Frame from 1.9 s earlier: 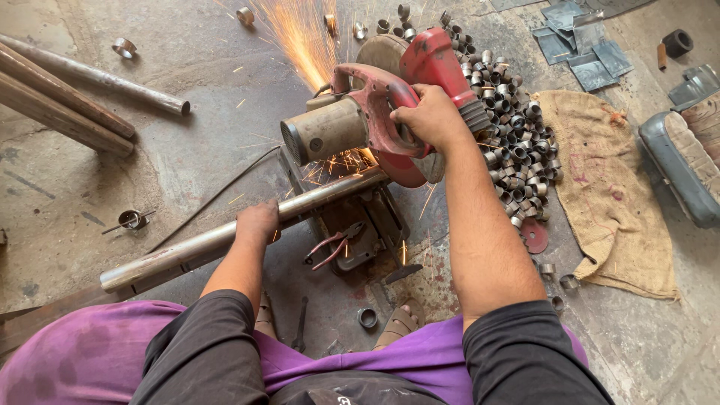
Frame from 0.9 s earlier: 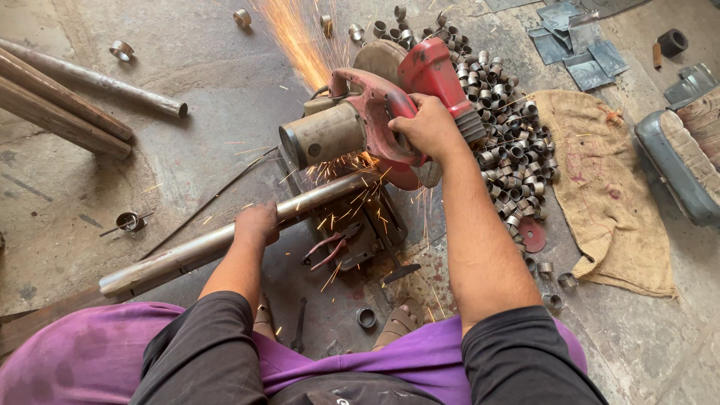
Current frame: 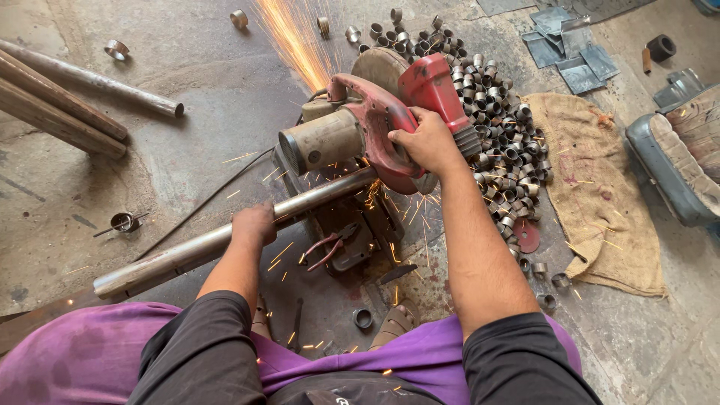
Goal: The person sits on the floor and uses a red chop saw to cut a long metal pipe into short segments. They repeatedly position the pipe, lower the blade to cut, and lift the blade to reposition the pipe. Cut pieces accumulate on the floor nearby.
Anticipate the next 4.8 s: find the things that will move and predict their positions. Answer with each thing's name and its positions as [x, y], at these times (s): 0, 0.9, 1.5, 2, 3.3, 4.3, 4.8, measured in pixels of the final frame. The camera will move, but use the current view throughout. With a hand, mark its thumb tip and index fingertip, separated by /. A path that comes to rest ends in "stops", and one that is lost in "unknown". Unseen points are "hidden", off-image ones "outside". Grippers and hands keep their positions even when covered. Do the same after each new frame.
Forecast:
red chop saw: [374, 128] [375, 135] [376, 139] [377, 141] [379, 143] [365, 99] [366, 99]
long shiny metal pipe: [238, 232] [237, 232] [237, 232] [238, 231] [236, 231] [238, 221] [252, 214]
left hand: [266, 227]/[266, 211] [267, 225]/[267, 212] [267, 225]/[267, 211] [271, 225]/[269, 210] [281, 231]/[270, 210] [260, 223]/[259, 207] [277, 218]/[275, 201]
right hand: [392, 137]/[396, 119] [394, 147]/[397, 127] [395, 153]/[399, 134] [398, 159]/[402, 139] [401, 165]/[404, 145] [377, 84]/[379, 76] [379, 83]/[380, 75]

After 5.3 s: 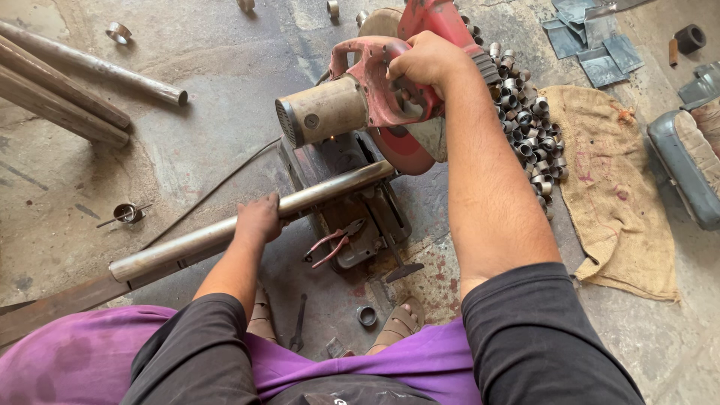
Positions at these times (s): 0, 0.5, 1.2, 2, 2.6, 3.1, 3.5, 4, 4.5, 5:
red chop saw: [377, 94] [377, 97] [375, 95] [378, 109] [379, 111] [380, 112] [382, 112] [381, 114] [381, 116] [381, 119]
right hand: [392, 77]/[393, 68] [393, 81]/[394, 72] [392, 79]/[395, 71] [396, 101]/[397, 98] [396, 103]/[399, 99] [397, 105]/[399, 100] [398, 106]/[402, 101] [398, 108]/[401, 103] [399, 113]/[403, 108] [399, 120]/[404, 115]

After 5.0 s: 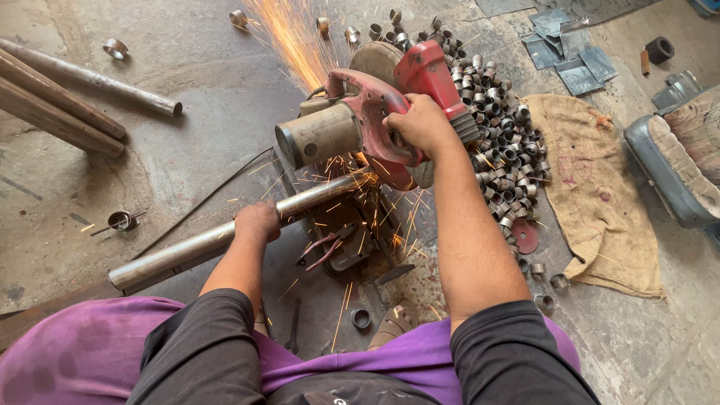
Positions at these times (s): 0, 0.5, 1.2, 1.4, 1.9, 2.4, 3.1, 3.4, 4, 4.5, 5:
red chop saw: [370, 123] [373, 127] [374, 131] [374, 133] [374, 137] [375, 140] [377, 143] [378, 144] [377, 145] [376, 144] [360, 102]
right hand: [387, 123]/[391, 118] [390, 131]/[393, 122] [391, 138]/[393, 128] [391, 140]/[394, 129] [393, 145]/[394, 132] [395, 151]/[398, 139] [396, 159]/[400, 144] [396, 161]/[400, 146] [399, 163]/[402, 148] [396, 162]/[400, 144] [372, 78]/[377, 74]

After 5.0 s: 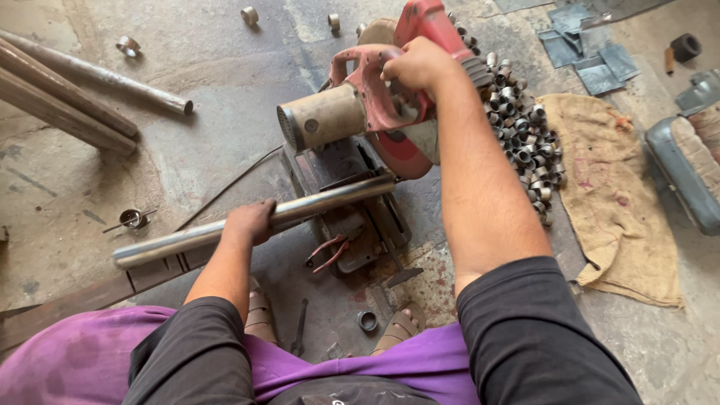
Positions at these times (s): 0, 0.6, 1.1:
left hand: [270, 225]/[270, 211] [291, 226]/[283, 202] [283, 225]/[276, 209]

